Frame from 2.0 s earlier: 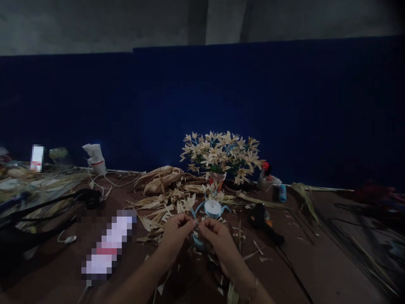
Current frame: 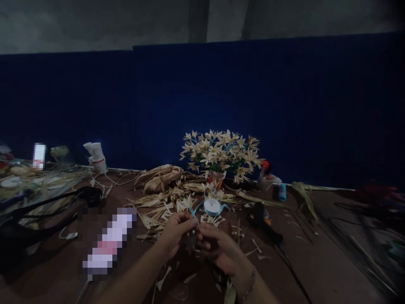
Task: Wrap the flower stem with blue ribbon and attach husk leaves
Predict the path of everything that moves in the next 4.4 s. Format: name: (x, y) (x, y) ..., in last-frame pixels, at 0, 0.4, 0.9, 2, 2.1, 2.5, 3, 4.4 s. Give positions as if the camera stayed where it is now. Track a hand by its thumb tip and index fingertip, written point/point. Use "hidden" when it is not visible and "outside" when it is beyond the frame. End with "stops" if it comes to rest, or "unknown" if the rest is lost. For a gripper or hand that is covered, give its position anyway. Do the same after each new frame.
husk flower stem wrapped in blue ribbon: (196, 231) (198, 232) (197, 233) (195, 232) (194, 234) (199, 222) stops
blue ribbon strand: (193, 214) (196, 217) (195, 217) (199, 239) (200, 241) (192, 228) (196, 226) (199, 221)
left hand: (196, 221)/(193, 223) (197, 223)/(195, 223) (197, 222)/(194, 223) (195, 230)/(194, 231) (195, 233)/(194, 234) (196, 221)/(198, 214) (196, 220)/(197, 220) (198, 220)/(196, 222)
right hand: (202, 229)/(202, 235) (202, 232)/(204, 235) (201, 231)/(204, 235) (206, 228)/(194, 225) (206, 232)/(195, 231) (210, 223)/(206, 224) (204, 225)/(200, 223) (209, 225)/(207, 230)

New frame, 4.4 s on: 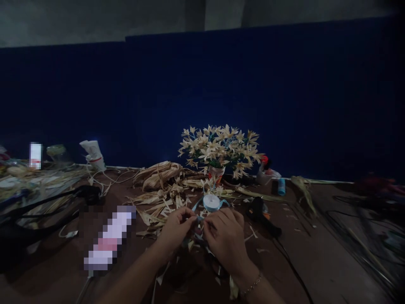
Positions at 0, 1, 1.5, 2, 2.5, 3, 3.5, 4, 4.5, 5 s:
husk flower stem wrapped in blue ribbon: (200, 220) (199, 226) (206, 244) (200, 226) (208, 247) (203, 239) (201, 233) (195, 227) stops
blue ribbon strand: (198, 217) (194, 209) (193, 208) (193, 208) (194, 212) (193, 208) stops
left hand: (197, 216)/(195, 218) (199, 223)/(197, 225) (199, 226)/(198, 227) (194, 225)/(199, 223) (199, 229)/(197, 230) (197, 228)/(197, 227) (194, 218)/(192, 220) (189, 213)/(188, 216) stops
right hand: (208, 221)/(206, 226) (201, 230)/(202, 228) (202, 233)/(205, 239) (206, 226)/(202, 229) (203, 236)/(205, 242) (200, 233)/(200, 237) (217, 199)/(214, 200) (204, 195)/(205, 197) (206, 196)/(207, 195) (206, 192)/(205, 194)

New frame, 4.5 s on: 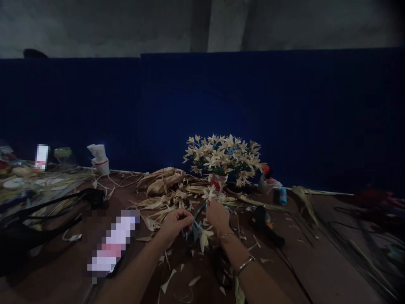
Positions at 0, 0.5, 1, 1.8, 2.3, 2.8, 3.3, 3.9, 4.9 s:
husk flower stem wrapped in blue ribbon: (200, 231) (200, 232) (197, 242) (201, 241) (203, 241) (201, 238) (198, 231) (198, 227) (207, 242)
small corn husk flower: (209, 196) (214, 194) (210, 243) (210, 242) hidden hidden hidden hidden hidden
left hand: (194, 217)/(191, 220) (194, 217)/(192, 221) (193, 226)/(192, 232) (195, 225)/(192, 226) (198, 225)/(195, 229) (197, 221)/(193, 225) (194, 216)/(191, 221) (194, 215)/(192, 220) (200, 230)/(200, 232)
right hand: (210, 203)/(210, 202) (210, 198)/(209, 201) (203, 233)/(195, 226) (205, 225)/(203, 225) (205, 225)/(202, 228) (204, 223)/(200, 225) (202, 220)/(197, 219) (201, 221)/(197, 222) (207, 236)/(202, 238)

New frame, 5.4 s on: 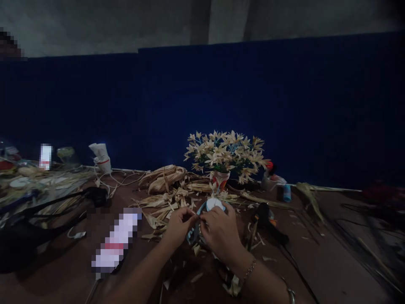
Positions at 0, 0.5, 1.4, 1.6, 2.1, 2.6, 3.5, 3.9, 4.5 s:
husk flower stem wrapped in blue ribbon: (201, 225) (201, 225) (204, 233) (201, 226) (204, 231) (205, 234) (206, 235) (204, 228) (211, 242)
left hand: (198, 216)/(196, 219) (199, 217)/(197, 218) (199, 220)/(196, 223) (200, 219)/(197, 223) (201, 220)/(200, 223) (202, 224)/(199, 226) (202, 225)/(201, 225) (201, 222)/(201, 222) (202, 227)/(200, 227)
right hand: (204, 220)/(201, 222) (207, 220)/(203, 221) (203, 230)/(200, 227) (206, 223)/(203, 224) (208, 226)/(207, 230) (205, 233)/(205, 232) (206, 233)/(205, 231) (211, 224)/(209, 228) (205, 233)/(208, 242)

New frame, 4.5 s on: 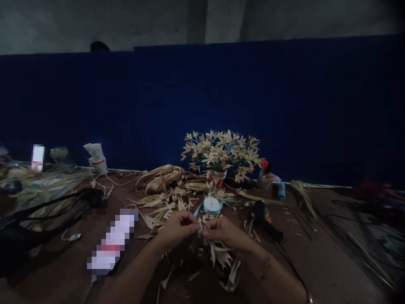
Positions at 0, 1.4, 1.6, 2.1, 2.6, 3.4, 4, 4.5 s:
husk flower stem wrapped in blue ribbon: (208, 241) (203, 228) (203, 229) (203, 228) (209, 244) (211, 247) stops
right hand: (202, 232)/(205, 241) (206, 230)/(205, 231) (209, 228)/(207, 232) (210, 226)/(206, 230) (203, 232)/(203, 238) (206, 238)/(207, 243) (205, 236)/(204, 242) (206, 233)/(201, 240)

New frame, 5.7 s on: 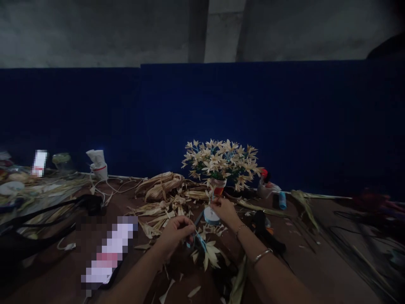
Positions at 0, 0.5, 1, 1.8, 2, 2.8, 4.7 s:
husk flower stem wrapped in blue ribbon: (203, 245) (202, 242) (203, 242) (207, 262) (207, 263) (209, 263) hidden
blue ribbon strand: (197, 221) (196, 220) (196, 221) (195, 223) (196, 223) (194, 221) (188, 220)
small corn husk flower: (213, 196) (209, 195) (211, 206) (216, 249) (216, 253) (215, 261) hidden
left hand: (196, 226)/(193, 229) (194, 224)/(192, 227) (195, 224)/(191, 227) (200, 237)/(197, 240) (200, 239)/(198, 242) (202, 239)/(201, 240) (207, 243)/(210, 242)

